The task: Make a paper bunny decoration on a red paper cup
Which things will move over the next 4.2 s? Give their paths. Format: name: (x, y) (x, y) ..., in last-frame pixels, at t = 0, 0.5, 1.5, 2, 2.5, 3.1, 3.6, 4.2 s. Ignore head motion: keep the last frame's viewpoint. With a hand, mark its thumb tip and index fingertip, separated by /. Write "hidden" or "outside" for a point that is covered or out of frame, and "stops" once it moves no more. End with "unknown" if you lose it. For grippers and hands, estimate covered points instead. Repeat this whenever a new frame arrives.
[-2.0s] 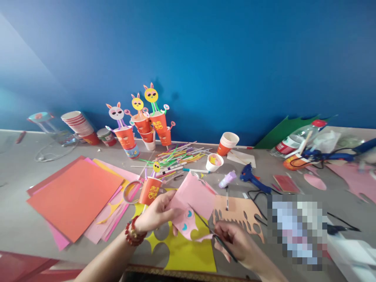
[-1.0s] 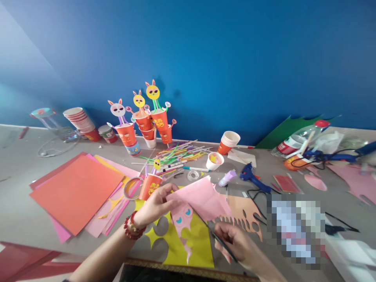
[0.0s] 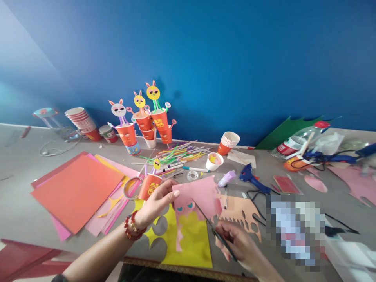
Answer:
pink paper sheet with blue hearts: (194, 200) (191, 202) (193, 202) (196, 204) (197, 204) (197, 207) stops
left hand: (180, 191)/(180, 194) (187, 200)/(180, 210) (187, 198)/(178, 209) (186, 196)/(178, 208) (187, 195)/(180, 207) (188, 195)/(180, 206) (188, 196)/(179, 206) (191, 195)/(182, 204)
right hand: (209, 236)/(224, 242) (213, 241)/(213, 241) (206, 243)/(215, 242) (205, 243)/(215, 243) (208, 245)/(217, 244) (208, 246)/(217, 245) stops

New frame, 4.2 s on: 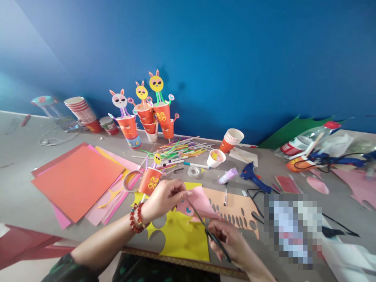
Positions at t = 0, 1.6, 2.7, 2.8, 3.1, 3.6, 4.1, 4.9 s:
black-handled scissors: (207, 229) (203, 221) (205, 222) stops
pink paper sheet with blue hearts: (198, 204) (200, 198) (202, 201) (203, 201) (203, 201) (205, 201) stops
left hand: (192, 191)/(182, 199) (188, 201)/(185, 194) (189, 205)/(188, 197) (190, 204)/(189, 196) (190, 204)/(189, 200) (192, 202)/(189, 205) (191, 199)/(188, 203) (192, 200)/(185, 204)
right hand: (205, 241)/(217, 241) (206, 233)/(205, 235) (209, 238)/(209, 237) stops

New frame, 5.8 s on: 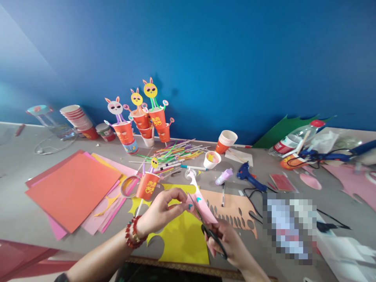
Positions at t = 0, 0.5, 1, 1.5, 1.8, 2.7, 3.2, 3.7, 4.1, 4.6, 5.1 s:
black-handled scissors: (204, 224) (205, 225) (205, 225) (206, 221) (204, 223) (201, 224) (202, 225) (202, 226) (202, 226) (202, 234) (206, 235)
pink paper sheet with blue hearts: (203, 205) (203, 205) (202, 206) (195, 198) (200, 199) (197, 200) (197, 201) (198, 200) (198, 201) (196, 203) (192, 204)
left hand: (188, 203)/(185, 207) (188, 203)/(186, 208) (189, 200)/(188, 206) (182, 218)/(189, 220) (190, 205)/(191, 207) (192, 204)/(191, 215) (192, 204)/(190, 215) (191, 205)/(189, 214) (191, 205)/(189, 215) (189, 203)/(184, 212) (187, 202)/(182, 212)
right hand: (208, 241)/(207, 238) (206, 238)/(210, 238) (206, 237)/(207, 237) (212, 236)/(208, 236) (207, 236)/(199, 235) (205, 240)/(205, 238) (206, 239)/(206, 239) (205, 239)/(206, 240) (207, 241)/(207, 240) (208, 247)/(198, 248) (213, 249)/(205, 252)

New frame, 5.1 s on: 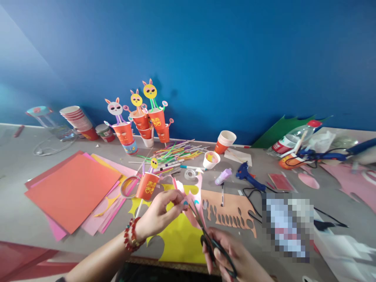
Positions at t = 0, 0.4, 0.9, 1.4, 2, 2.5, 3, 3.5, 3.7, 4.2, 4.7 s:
black-handled scissors: (206, 234) (208, 240) (209, 238) (211, 242) (214, 238) (213, 237) (209, 232) (206, 230) stops
pink paper sheet with blue hearts: (192, 203) (192, 204) (191, 207) (192, 214) (189, 220) (190, 222) (192, 226) stops
left hand: (187, 202)/(182, 211) (184, 203)/(182, 210) (184, 204)/(180, 212) (182, 208)/(183, 213) (185, 206)/(181, 216) (189, 210)/(183, 217) (191, 212)/(184, 219) stops
right hand: (213, 247)/(205, 251) (212, 251)/(209, 261) (219, 249)/(212, 264) (217, 256)/(220, 265) (219, 246)/(220, 256) (221, 246)/(217, 257) (217, 242)/(212, 249) (211, 241)/(212, 245) stops

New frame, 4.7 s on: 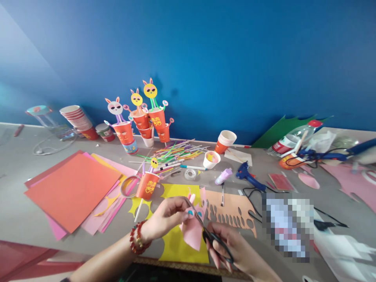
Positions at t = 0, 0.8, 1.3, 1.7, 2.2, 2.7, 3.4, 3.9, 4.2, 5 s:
black-handled scissors: (205, 230) (204, 229) (204, 229) (205, 229) (205, 229) (206, 229) (206, 230) (206, 230) (206, 230) (214, 213)
small pink cutout with blue heart: hidden hidden hidden hidden hidden hidden hidden hidden (187, 212) (182, 201)
left hand: (193, 213)/(186, 220) (193, 212)/(185, 220) (192, 213)/(186, 219) (192, 212)/(186, 220) (192, 213)/(186, 219) (191, 211)/(187, 219) (190, 210)/(187, 217) (189, 209)/(186, 216) (189, 208)/(185, 215) (179, 201)/(179, 206)
right hand: (210, 242)/(210, 245) (212, 240)/(208, 245) (212, 239)/(208, 245) (212, 240)/(209, 244) (212, 241)/(209, 244) (213, 242)/(210, 246) (212, 243)/(211, 247) (211, 242)/(212, 246) (213, 244)/(214, 247) (216, 226)/(212, 230)

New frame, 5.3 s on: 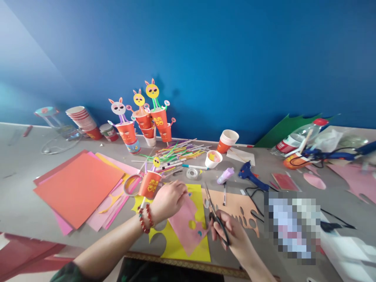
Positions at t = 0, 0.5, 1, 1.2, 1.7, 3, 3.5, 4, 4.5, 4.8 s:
black-handled scissors: (213, 212) (216, 212) (216, 213) (219, 213) (211, 212) (206, 231) stops
pink paper sheet with blue hearts: (186, 224) (186, 224) (186, 224) (193, 227) (189, 230) (185, 219) (188, 223) stops
small pink cutout with blue heart: (189, 194) (196, 193) stops
left hand: (186, 194)/(186, 198) (194, 197)/(196, 192) (197, 222)/(197, 224) (195, 217)/(196, 218) (188, 211)/(189, 213) (187, 205)/(186, 209) (188, 209)/(188, 213) stops
right hand: (208, 223)/(214, 228) (214, 219)/(215, 227) (212, 221)/(214, 227) (213, 222)/(216, 224) (196, 223)/(204, 216) (207, 247)/(210, 246) (206, 245)/(207, 244) stops

